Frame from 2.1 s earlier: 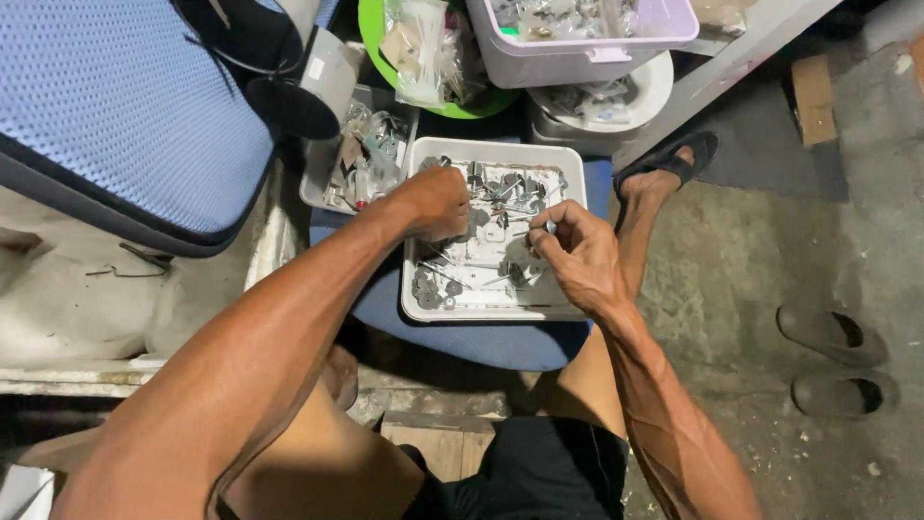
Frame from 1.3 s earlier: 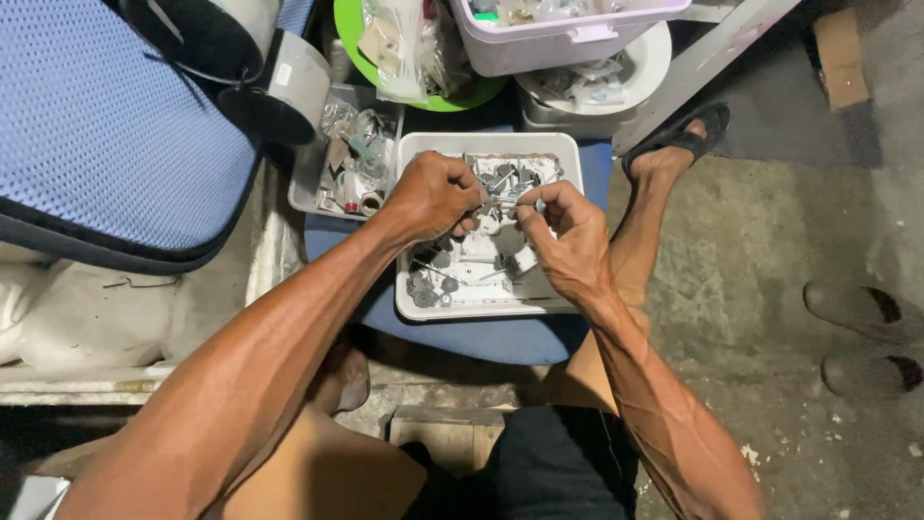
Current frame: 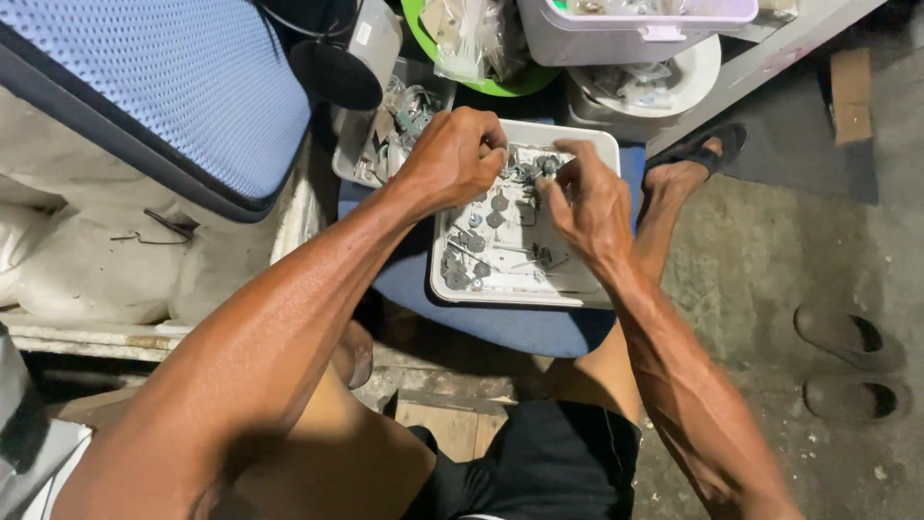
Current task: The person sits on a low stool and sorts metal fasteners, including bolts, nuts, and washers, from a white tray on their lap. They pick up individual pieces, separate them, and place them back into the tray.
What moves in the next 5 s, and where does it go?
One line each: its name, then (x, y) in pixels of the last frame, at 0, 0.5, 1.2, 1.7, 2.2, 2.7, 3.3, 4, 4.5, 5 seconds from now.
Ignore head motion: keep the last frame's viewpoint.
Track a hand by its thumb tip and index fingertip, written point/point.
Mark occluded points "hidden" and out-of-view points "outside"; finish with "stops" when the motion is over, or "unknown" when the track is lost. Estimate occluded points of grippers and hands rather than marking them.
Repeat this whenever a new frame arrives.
silver nail with washer: hidden (513, 177) (581, 218) (561, 204) (544, 197) (543, 172) (543, 172) (569, 184) hidden hidden
left hand: (497, 159)/(504, 163) (510, 188)/(512, 186) (498, 188)/(501, 192) (523, 186)/(528, 185) (528, 185)/(532, 186) (531, 152)/(537, 152) (541, 173)/(548, 169) (518, 147)/(518, 158) (504, 176)/(495, 183) (510, 186)/(498, 183)
right hand: (547, 176)/(556, 148) (528, 185)/(520, 185) (606, 220)/(596, 209) (574, 211)/(574, 212) (560, 210)/(558, 216) (552, 186)/(542, 187) (548, 179)/(545, 174) (577, 169)/(586, 146) (565, 217)/(566, 203) (603, 196)/(600, 189)

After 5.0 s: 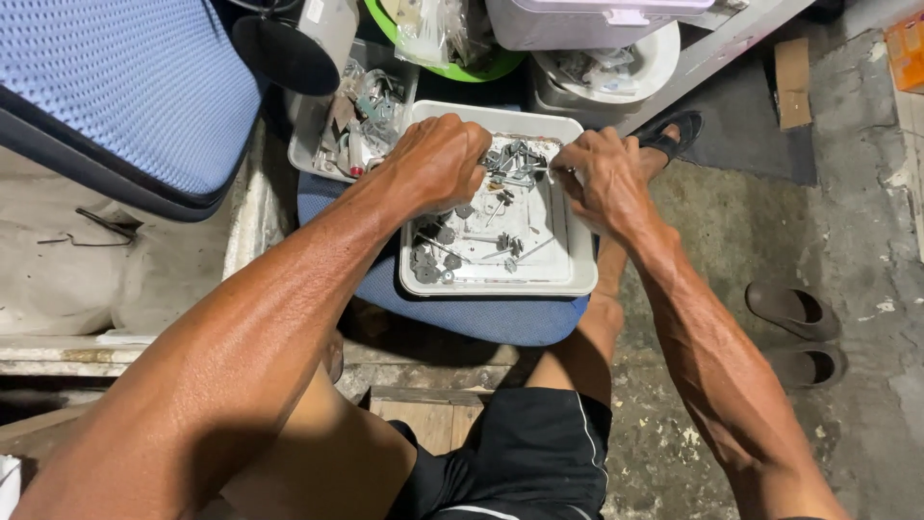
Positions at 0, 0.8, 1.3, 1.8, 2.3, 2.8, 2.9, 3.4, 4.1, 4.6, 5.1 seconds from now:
silver nail with washer: hidden (535, 161) (516, 153) (510, 171) (519, 163) hidden hidden hidden hidden hidden hidden
silver nail with washer: hidden hidden hidden hidden hidden hidden hidden (546, 172) (544, 180) (533, 186) (517, 184)
left hand: (479, 175)/(466, 173) (485, 182)/(481, 184) (499, 139)/(502, 140) (497, 139)/(508, 155) (502, 159)/(516, 162) (483, 148)/(491, 162) (480, 150)/(486, 169) (449, 167)/(447, 173) (445, 179)/(444, 181) (467, 180)/(462, 180) (500, 164)/(494, 164)
right hand: (571, 184)/(568, 177) (543, 167)/(550, 170) (525, 157)/(520, 163) (510, 154)/(514, 175) (518, 167)/(531, 169) (539, 186)/(529, 179) (535, 190)/(532, 175) (564, 184)/(553, 179) (563, 189)/(557, 194) (549, 193)/(541, 194) (539, 188)/(532, 190)

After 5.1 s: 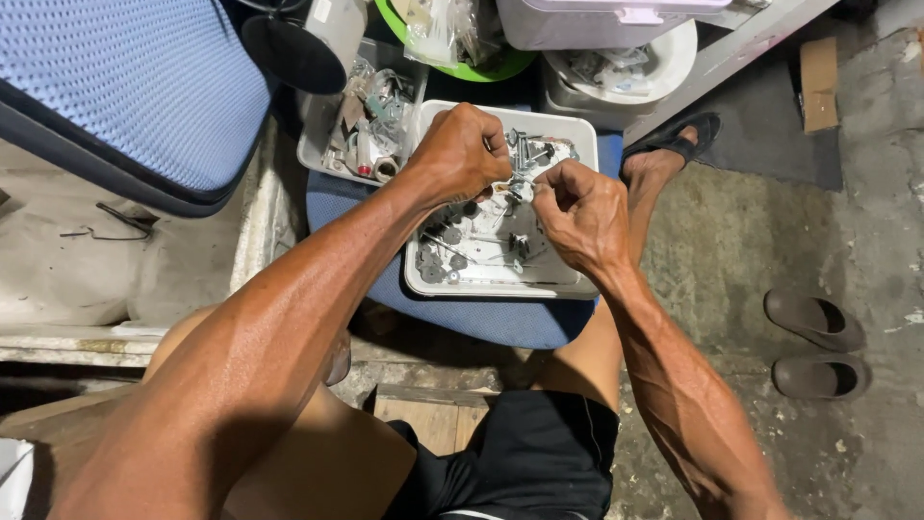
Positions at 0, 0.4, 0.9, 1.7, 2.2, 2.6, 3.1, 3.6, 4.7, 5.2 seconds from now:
silver nail with washer: (523, 183) (527, 163) hidden hidden hidden hidden hidden hidden hidden hidden
silver nail with washer: hidden hidden hidden (554, 162) (565, 154) (546, 153) (555, 162) (548, 202) hidden hidden
long silver nail: hidden hidden hidden hidden hidden hidden hidden hidden (533, 166) (550, 179)
left hand: (507, 163)/(501, 164) (517, 149)/(521, 160) (505, 146)/(520, 162) (515, 172)/(514, 160) (531, 160)/(532, 165) (526, 153)/(528, 161) (556, 168)/(549, 172) (484, 187)/(476, 195) (522, 170)/(521, 180) (511, 202)/(505, 192)
right hand: (545, 188)/(538, 190) (518, 176)/(541, 145) (544, 193)/(564, 190) (577, 165)/(573, 164) (572, 160)/(573, 139) (557, 147)/(552, 139) (552, 169)/(564, 154) (564, 215)/(560, 208) (538, 170)/(535, 161) (579, 183)/(586, 175)

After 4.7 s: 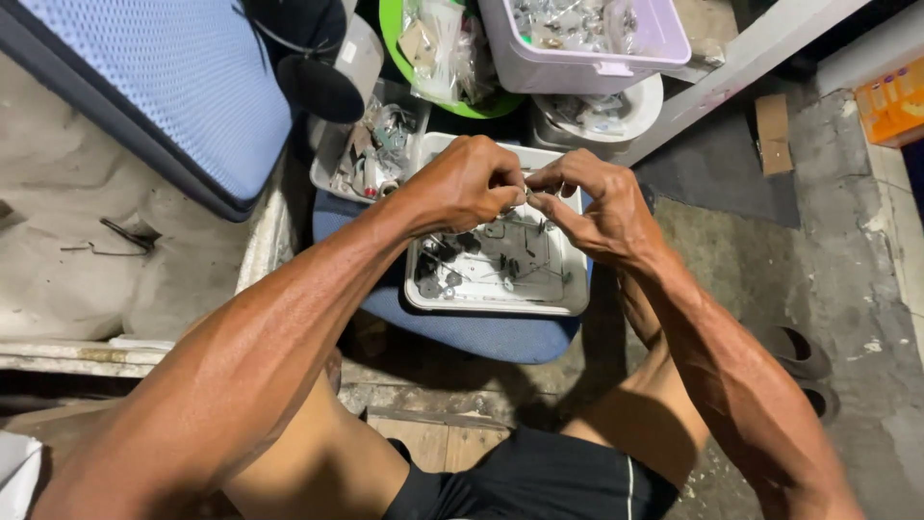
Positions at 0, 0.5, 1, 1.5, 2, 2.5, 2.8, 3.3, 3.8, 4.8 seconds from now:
long silver nail: (525, 192) (539, 206) hidden hidden hidden hidden hidden hidden hidden hidden
silver nail with washer: hidden hidden hidden (520, 202) (554, 201) (556, 217) (548, 219) hidden hidden hidden
left hand: (515, 196)/(515, 205) (504, 225)/(499, 217) (484, 202)/(477, 195) (491, 193)/(497, 175) (521, 200)/(523, 212) (543, 223)/(546, 224) (548, 220)/(538, 212) (503, 221)/(502, 212) (531, 206)/(533, 209) (559, 206)/(545, 197)
right hand: (530, 195)/(527, 187) (565, 209)/(571, 202) (542, 235)/(536, 217) (525, 225)/(528, 214) (559, 207)/(559, 192) (565, 221)/(563, 213) (551, 219)/(558, 210) (550, 234)/(548, 219) (562, 215)/(556, 203) (554, 197)/(561, 198)

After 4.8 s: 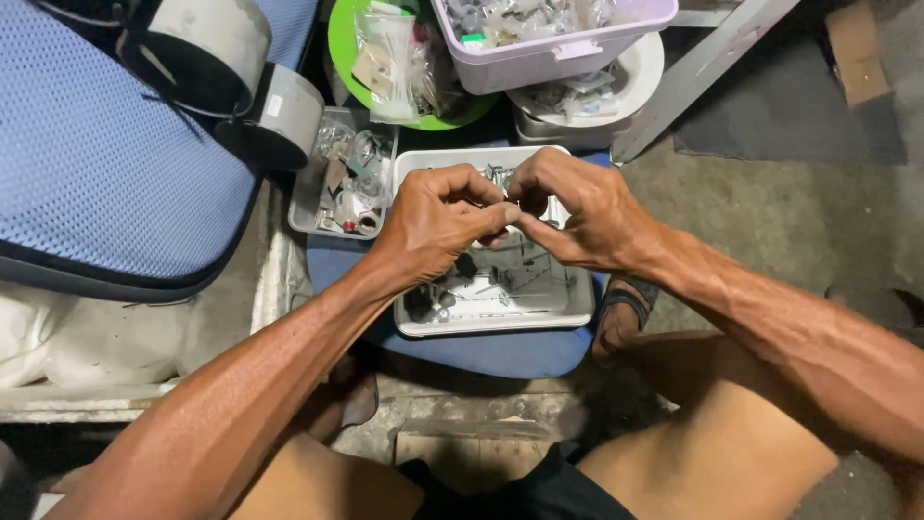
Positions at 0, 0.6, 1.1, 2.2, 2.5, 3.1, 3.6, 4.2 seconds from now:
silver nail with washer: hidden hidden hidden (519, 207) (519, 196) (541, 220) hidden hidden
left hand: (518, 216)/(506, 207) (497, 254)/(490, 249) (473, 235)/(466, 237) (491, 213)/(497, 226) (497, 203)/(503, 208) (481, 216)/(482, 221) (464, 165)/(468, 170) (456, 199)/(471, 184)
right hand: (516, 205)/(522, 206) (556, 240)/(549, 235) (558, 238)/(551, 232) (533, 207)/(523, 194) (532, 206)/(527, 195) (547, 229)/(547, 224) (488, 222)/(481, 197) (487, 194)/(489, 200)

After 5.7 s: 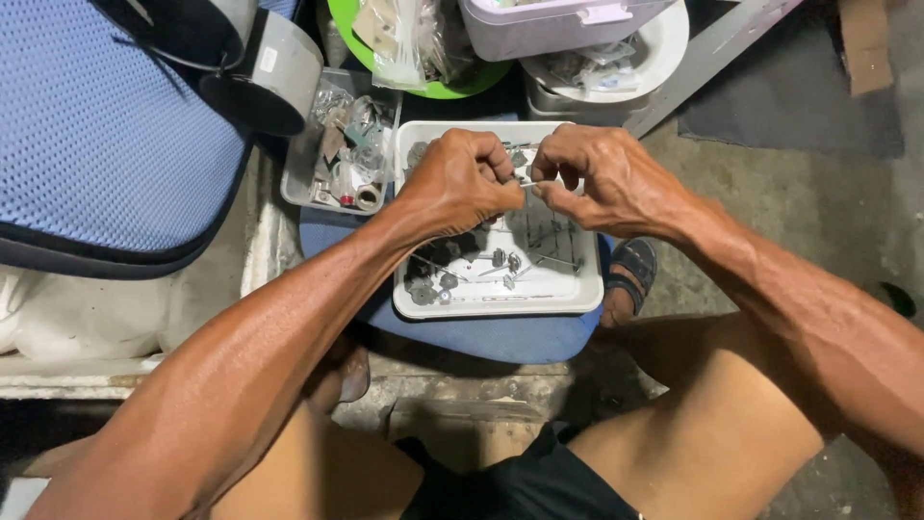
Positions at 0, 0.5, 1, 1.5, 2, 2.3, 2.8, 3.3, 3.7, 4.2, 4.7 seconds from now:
silver umbrella-head nail: (531, 183) (548, 219) hidden hidden hidden hidden hidden hidden hidden hidden hidden
silver umbrella-head nail: hidden hidden hidden (527, 159) (540, 159) (547, 187) hidden hidden hidden hidden hidden
silver nail with washer: hidden hidden hidden hidden hidden hidden (500, 181) (523, 151) (518, 165) (501, 191) (499, 195)
left hand: (519, 189)/(507, 183) (452, 184)/(459, 172) (463, 180)/(459, 179) (472, 148)/(477, 153) (441, 177)/(447, 177) (424, 175)/(432, 183) (488, 180)/(484, 186) (421, 186)/(448, 193) (433, 195)/(433, 193) (465, 180)/(477, 171) (473, 179)/(481, 174)
right hand: (548, 186)/(553, 189) (564, 211)/(574, 205) (548, 206)/(551, 207) (527, 170)/(522, 161) (539, 171)/(533, 170) (553, 206)/(554, 198) (505, 192)/(502, 160) (533, 148)/(528, 152) (531, 168)/(524, 163) (514, 190)/(510, 188) (509, 197)/(507, 195)

